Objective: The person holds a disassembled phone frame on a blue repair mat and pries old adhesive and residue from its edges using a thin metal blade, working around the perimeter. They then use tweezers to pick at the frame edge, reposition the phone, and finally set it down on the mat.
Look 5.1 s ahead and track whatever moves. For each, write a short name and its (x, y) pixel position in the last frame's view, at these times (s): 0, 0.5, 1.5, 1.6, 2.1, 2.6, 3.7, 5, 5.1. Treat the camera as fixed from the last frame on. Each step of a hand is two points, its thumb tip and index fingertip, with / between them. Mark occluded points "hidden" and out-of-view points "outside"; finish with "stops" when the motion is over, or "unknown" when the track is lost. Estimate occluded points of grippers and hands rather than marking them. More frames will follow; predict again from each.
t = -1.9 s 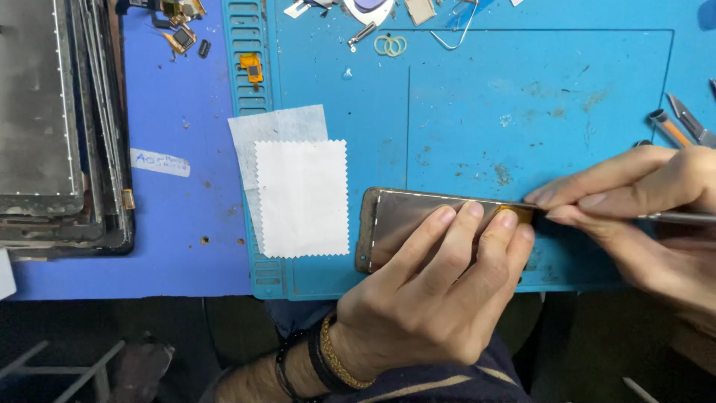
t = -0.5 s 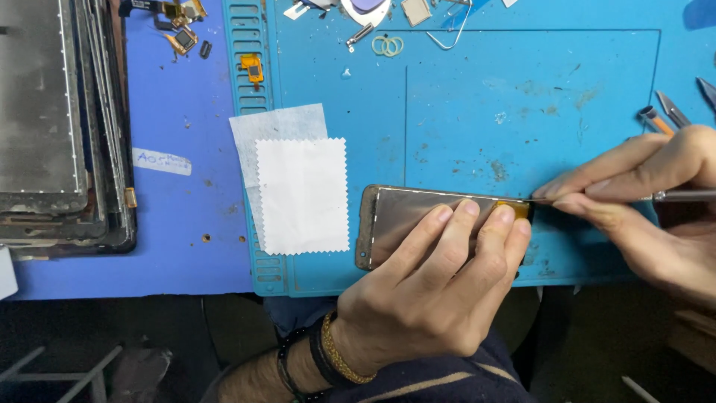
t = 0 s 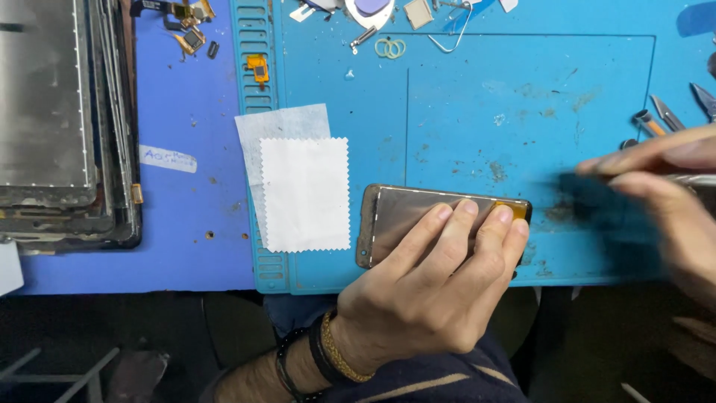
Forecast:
metal-handled craft blade: (667, 179) (657, 170) (614, 187) (613, 187) (630, 190) (614, 186) (603, 178) (598, 175) (611, 182)
left hand: (503, 248)/(518, 219) (502, 245)/(522, 216) (494, 237)/(508, 207) (496, 241)/(510, 208) stops
right hand: (621, 183)/(598, 173) (618, 162)/(605, 161) (558, 182)/(593, 171) (553, 186)/(585, 172) (573, 181)/(594, 182) (556, 181)/(591, 170) (539, 176)/(574, 171) (532, 171)/(570, 172) (554, 175)/(588, 173)

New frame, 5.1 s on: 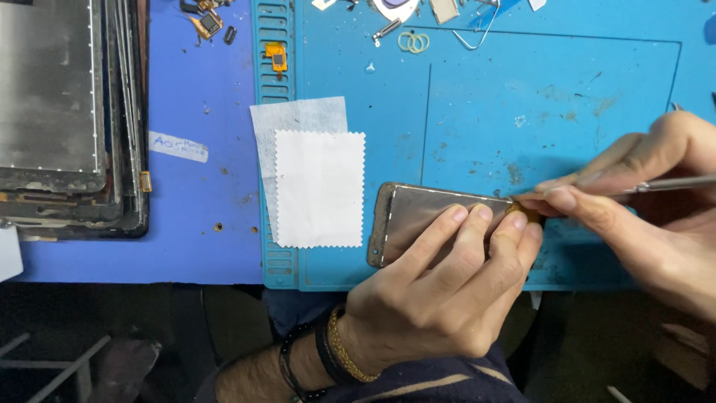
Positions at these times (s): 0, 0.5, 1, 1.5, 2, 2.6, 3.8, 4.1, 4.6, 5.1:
metal-handled craft blade: (626, 190) (614, 184) (636, 190) (615, 185) (604, 183) (614, 188) (653, 160) (634, 181) (625, 188) (619, 183)
right hand: (568, 182)/(604, 180) (545, 180)/(588, 182) (576, 183)/(612, 182) (550, 181)/(586, 184) (534, 178)/(576, 183) (542, 182)/(584, 190) (598, 156)/(598, 159) (576, 181)/(625, 160) (572, 180)/(613, 174) (569, 176)/(608, 175)

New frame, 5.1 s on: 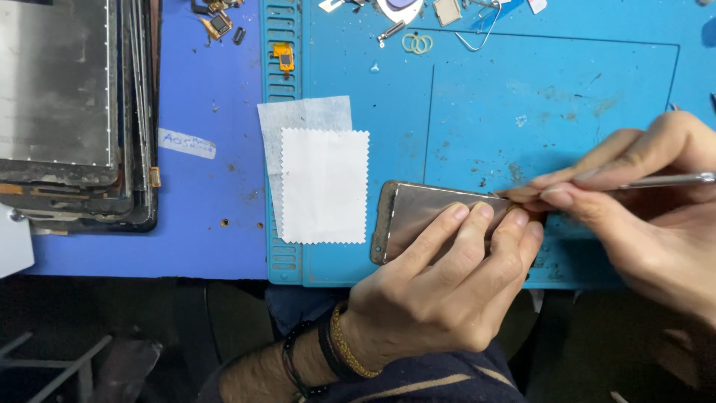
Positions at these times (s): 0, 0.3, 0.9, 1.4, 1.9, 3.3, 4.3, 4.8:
metal-handled craft blade: (615, 185) (603, 182) (605, 175) (621, 184) (600, 178) (595, 193) (617, 192) (582, 177)
left hand: (515, 253)/(530, 218) (514, 257)/(528, 213) (513, 256)/(526, 217) (514, 249)/(525, 218) (512, 255)/(522, 220) (512, 254)/(520, 213) (511, 255)/(520, 217) (508, 256)/(514, 215)
right hand: (566, 178)/(604, 177) (547, 174)/(589, 179) (545, 169)/(586, 170) (565, 178)/(603, 179) (548, 175)/(584, 174) (539, 186)/(582, 188) (561, 183)/(603, 173) (515, 175)/(559, 179)

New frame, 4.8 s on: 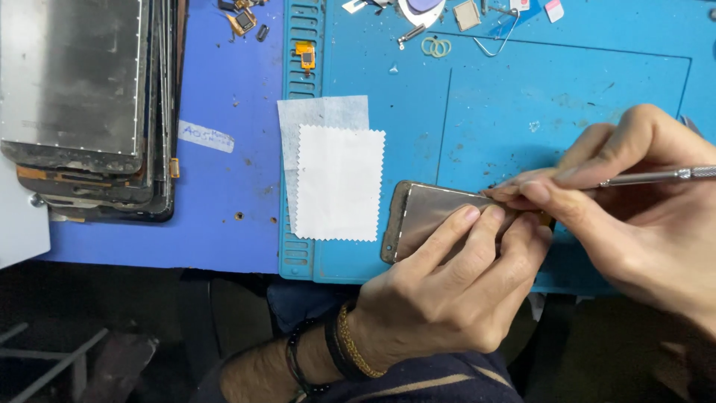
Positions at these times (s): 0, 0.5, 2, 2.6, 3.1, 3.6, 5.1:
phone screen panel with orange flex cable: (468, 235) (473, 241) (529, 262) (547, 258) (527, 267) (526, 258) (530, 260)
metal-handled craft blade: (602, 182) (632, 191) outside (691, 235) (668, 233) (663, 221) (672, 219)
left hand: (526, 257)/(533, 217) (531, 267)/(544, 224) (526, 326)/(521, 278) (535, 305)/(535, 271) (546, 286)/(559, 277) (542, 274)/(533, 276) (551, 279)/(547, 281)
right hand: (534, 178)/(578, 184) (568, 183)/(615, 196) (701, 203)/outside (647, 216)/(676, 206) (620, 222)/(654, 213) (611, 211)/(636, 205) (613, 211)/(635, 208)

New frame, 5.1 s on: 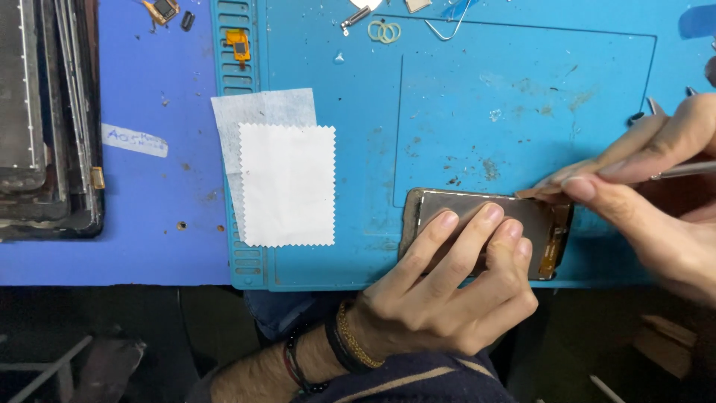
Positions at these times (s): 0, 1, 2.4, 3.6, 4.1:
metal-handled craft blade: (638, 178) (616, 170) (629, 171) (640, 175) (612, 168)
right hand: (576, 175)/(598, 169) (555, 173)/(604, 161) (568, 169)/(610, 158) (582, 173)/(606, 178) (550, 170)/(594, 159)

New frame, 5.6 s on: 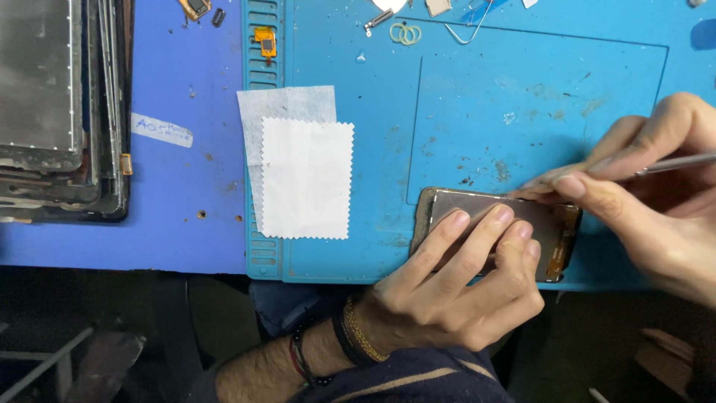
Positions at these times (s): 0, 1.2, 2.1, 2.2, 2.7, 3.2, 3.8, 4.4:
metal-handled craft blade: (626, 175) (627, 184) (640, 179) (628, 174) (643, 180) (636, 181) (629, 180) (630, 171)
left hand: (517, 255)/(505, 260) (520, 259)/(508, 262) (523, 258)/(506, 262) (523, 256)/(506, 260) (529, 261)/(515, 263) (532, 264)/(521, 266) (530, 268)/(520, 266) (535, 262)/(529, 265)
right hand: (569, 172)/(610, 174) (567, 179)/(612, 172) (578, 175)/(623, 168) (565, 172)/(611, 177) (574, 177)/(617, 174) (555, 181)/(601, 185) (549, 180)/(588, 187) (546, 177)/(589, 180)

